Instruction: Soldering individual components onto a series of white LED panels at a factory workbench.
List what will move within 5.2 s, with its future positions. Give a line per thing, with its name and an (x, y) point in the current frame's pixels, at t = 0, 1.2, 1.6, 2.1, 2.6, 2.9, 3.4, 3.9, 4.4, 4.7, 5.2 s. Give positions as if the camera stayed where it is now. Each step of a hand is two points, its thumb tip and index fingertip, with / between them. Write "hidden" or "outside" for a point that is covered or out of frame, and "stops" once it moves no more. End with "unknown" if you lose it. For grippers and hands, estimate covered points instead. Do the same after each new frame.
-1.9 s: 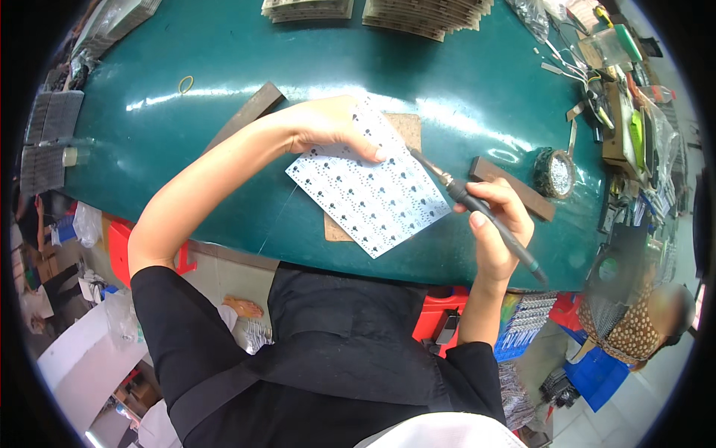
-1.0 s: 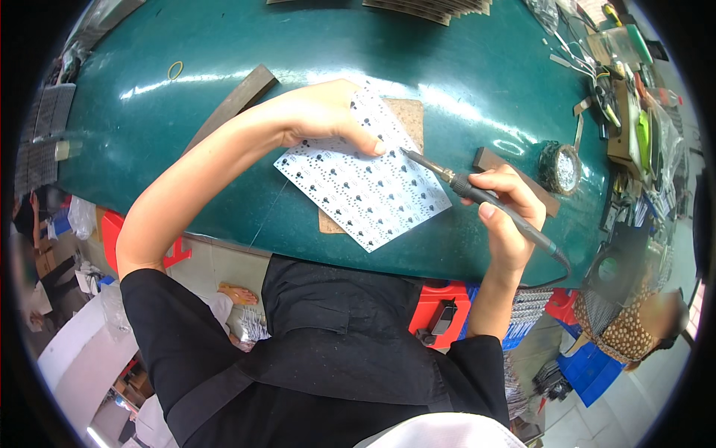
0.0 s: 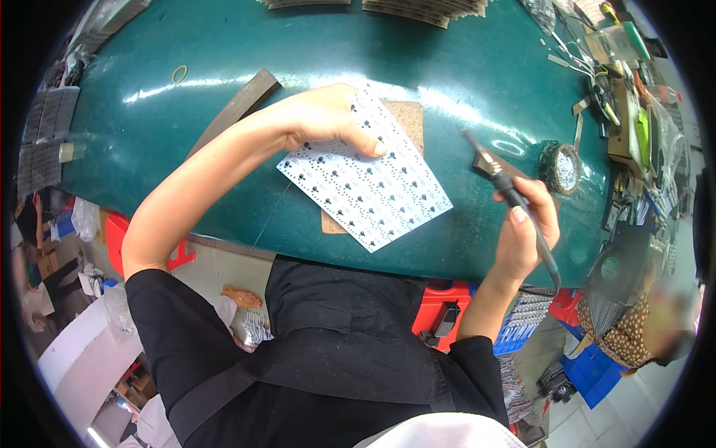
white LED circuit panel: (365, 174) (433, 107) (402, 156) (371, 169) (374, 168) (365, 165) stops
soldering iron: (516, 202) hidden (453, 113) (429, 161) (409, 180) (401, 180) (389, 173) (382, 170) (379, 170) (380, 178) (381, 186)
thin solder wire: hidden hidden hidden hidden (334, 91) (319, 99) (310, 112) (314, 113) (317, 115) (316, 118) (319, 124)
left hand: (384, 159)/(385, 141) (271, 120)/(302, 118) (292, 90)/(306, 79) (387, 155)/(378, 153) (331, 97)/(326, 90) (315, 102)/(308, 97) (305, 115)/(299, 112) (307, 119)/(302, 115) (310, 121)/(304, 117) (309, 122)/(303, 119) (312, 128)/(307, 121)
right hand: (517, 210)/(520, 177) (489, 94)/(507, 83) (435, 110)/(440, 86) (376, 167)/(397, 153) (384, 194)/(393, 180) (370, 198)/(375, 176) (378, 170)/(380, 143) (369, 169)/(370, 141) (366, 169)/(365, 140) (369, 178)/(367, 149) (369, 185)/(367, 158)

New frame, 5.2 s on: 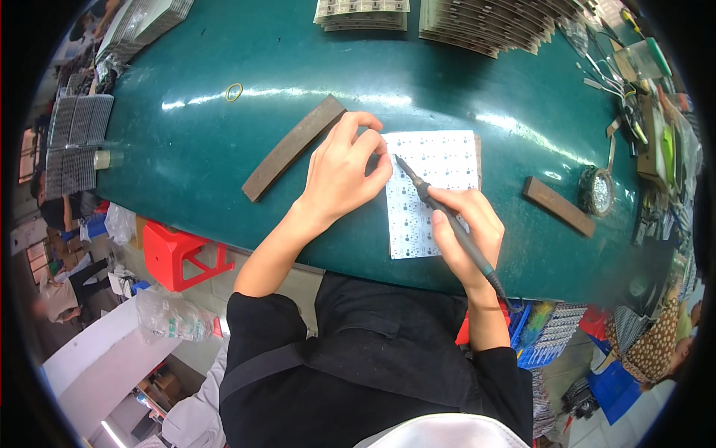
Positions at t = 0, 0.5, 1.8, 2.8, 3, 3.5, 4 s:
soldering iron: (450, 216) (451, 221) (448, 239) (449, 258) (452, 264) (468, 249) (537, 265)
thin solder wire: (388, 153) (392, 157) (391, 176) (391, 193) (384, 198) (382, 178) (390, 173)
left hand: (381, 157)/(377, 151) (386, 161)/(382, 155) (389, 180)/(385, 173) (388, 199)/(385, 193) (383, 200)/(377, 193) (379, 184)/(376, 177) (387, 180)/(387, 174)
right hand: (438, 215)/(438, 191) (437, 218)/(437, 194) (438, 237)/(436, 214) (440, 255)/(439, 234) (442, 260)/(442, 239) (462, 242)/(465, 219) (532, 251)/(540, 241)

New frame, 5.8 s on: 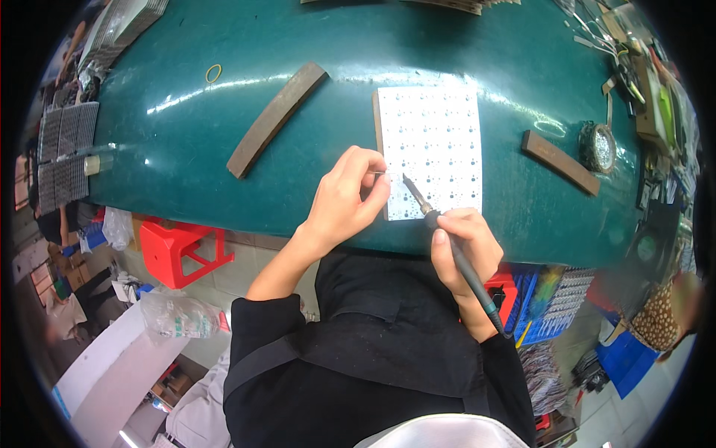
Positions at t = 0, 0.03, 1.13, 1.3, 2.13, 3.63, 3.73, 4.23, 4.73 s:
soldering iron: (452, 246) (451, 247) (446, 258) (449, 265) (447, 278) (500, 169) (486, 162) (476, 158) (477, 177)
thin solder wire: (385, 174) (386, 174) (392, 188) (387, 194) (388, 207) (401, 77) (399, 90) (404, 98) (406, 110)
left hand: (387, 177)/(384, 171) (386, 178)/(382, 171) (387, 191)/(385, 184) (384, 195)/(381, 188) (387, 208)/(383, 204) (396, 83)/(388, 78) (396, 92)/(390, 87) (400, 103)/(396, 95) (401, 113)/(397, 106)
right hand: (434, 225)/(443, 217) (435, 227)/(443, 219) (432, 239)/(441, 231) (434, 245)/(443, 237) (433, 259)/(441, 253) (481, 150)/(486, 135) (465, 145)/(470, 131) (454, 141)/(460, 128) (458, 162)/(463, 147)

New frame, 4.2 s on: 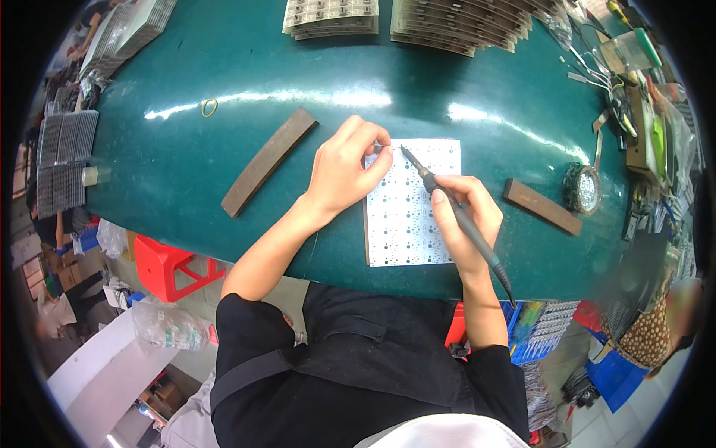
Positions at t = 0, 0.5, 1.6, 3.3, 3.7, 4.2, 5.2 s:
soldering iron: (455, 209) (455, 227) (450, 241) (443, 233) (453, 219) hidden hidden
thin solder wire: (390, 147) (391, 159) (395, 173) (389, 186) (388, 166) hidden hidden
left hand: (387, 151)/(383, 143) (387, 161)/(384, 155) (392, 178)/(388, 171) (378, 187)/(379, 178) (378, 174)/(378, 163) (386, 145)/(381, 139) (438, 195)/(429, 168)
right hand: (435, 193)/(442, 180) (438, 212)/(443, 199) (434, 228)/(438, 215) (440, 241)/(448, 223) (455, 228)/(465, 212) (470, 148)/(485, 132) (481, 182)/(495, 158)

